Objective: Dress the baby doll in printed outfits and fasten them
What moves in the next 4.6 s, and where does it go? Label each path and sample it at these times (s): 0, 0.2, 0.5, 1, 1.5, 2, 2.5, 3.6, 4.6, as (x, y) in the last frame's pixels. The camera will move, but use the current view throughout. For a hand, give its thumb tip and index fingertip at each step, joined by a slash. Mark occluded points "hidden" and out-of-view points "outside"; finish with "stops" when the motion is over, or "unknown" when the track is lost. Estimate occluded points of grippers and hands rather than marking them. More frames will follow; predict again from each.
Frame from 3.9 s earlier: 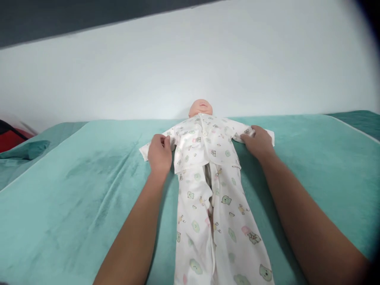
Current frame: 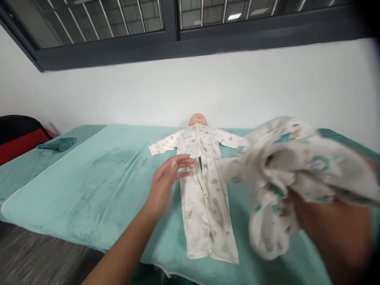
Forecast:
left hand: (179, 162)/(192, 158) (197, 147)/(198, 141) (199, 136)/(201, 130) (192, 138)/(198, 128) (193, 138)/(201, 129) (195, 137)/(202, 132) (196, 136)/(201, 127) (197, 142)/(203, 140) (196, 142)/(203, 140)

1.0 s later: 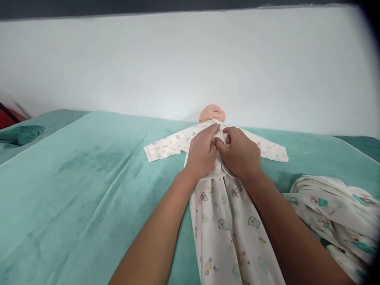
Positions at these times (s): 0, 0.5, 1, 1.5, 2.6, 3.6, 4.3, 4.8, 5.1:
white baby shirt with green animal print: (218, 144) (221, 146) (223, 147) (222, 146) (226, 146) (228, 148) stops
left hand: (212, 141)/(222, 126) (213, 141)/(226, 127) (217, 140)/(226, 132) (216, 137)/(223, 124) (222, 149)/(230, 145) stops
right hand: (218, 137)/(222, 136) (224, 129)/(226, 134) (236, 126)/(235, 131) (222, 125)/(221, 124) (233, 149)/(227, 143) (230, 149)/(235, 148) stops

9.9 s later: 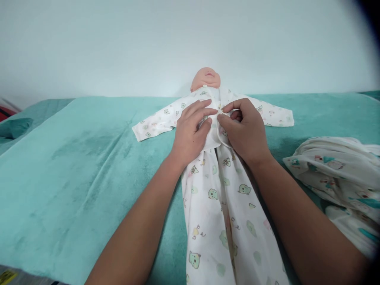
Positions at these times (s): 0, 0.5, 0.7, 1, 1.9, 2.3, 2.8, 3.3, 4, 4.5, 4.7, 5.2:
left hand: (210, 119)/(219, 114) (211, 118)/(219, 114) (211, 118)/(218, 114) (214, 119)/(221, 114) (217, 121)/(226, 113) (215, 119)/(223, 115) (215, 119)/(223, 114) (215, 119)/(222, 114) (214, 120)/(223, 115) (216, 119)/(223, 115) stops
right hand: (224, 119)/(226, 114) (224, 118)/(226, 114) (224, 119)/(225, 114) (224, 118)/(226, 114) (228, 113)/(228, 113) (221, 119)/(224, 120) stops

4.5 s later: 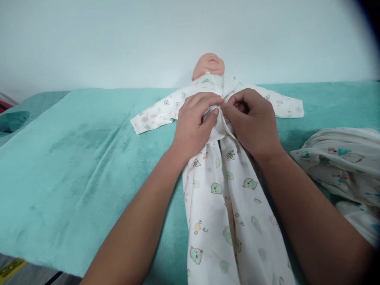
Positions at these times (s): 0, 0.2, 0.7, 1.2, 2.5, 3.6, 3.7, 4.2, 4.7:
left hand: (220, 108)/(227, 104) (220, 108)/(228, 105) (222, 108)/(230, 104) (220, 108)/(229, 105) (220, 108)/(227, 101) (215, 118)/(222, 121) (217, 123)/(223, 123) (222, 141)/(219, 143) (219, 136)/(216, 141)
right hand: (227, 106)/(229, 111) (227, 106)/(229, 111) (227, 107)/(229, 111) (227, 107)/(229, 111) (225, 106)/(230, 111) (220, 131)/(240, 140) (228, 127)/(244, 138) (230, 138)/(236, 129) (221, 137)/(229, 143)

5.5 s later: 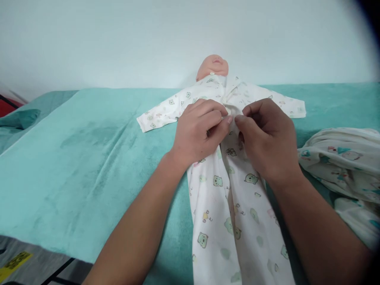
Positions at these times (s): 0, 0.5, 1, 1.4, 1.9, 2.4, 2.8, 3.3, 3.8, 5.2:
white baby shirt with green animal print: (230, 103) (230, 101) (230, 102) (228, 103) (227, 103) (228, 103) (227, 104) (227, 104) (230, 103) (223, 100)
left hand: (232, 117)/(223, 132) (232, 112)/(228, 120) (230, 112)/(227, 120) (224, 113)/(227, 122) (224, 114)/(226, 123) (224, 113)/(226, 122) (225, 113)/(225, 123) (225, 113)/(225, 123) (225, 118)/(223, 120) (210, 127)/(219, 119)
right hand: (241, 119)/(243, 122) (228, 122)/(232, 130) (227, 124)/(228, 130) (226, 124)/(228, 130) (224, 126)/(228, 130) (224, 125)/(228, 130) (224, 125)/(228, 129) (224, 126)/(226, 129) (242, 119)/(246, 119) (231, 125)/(233, 125)

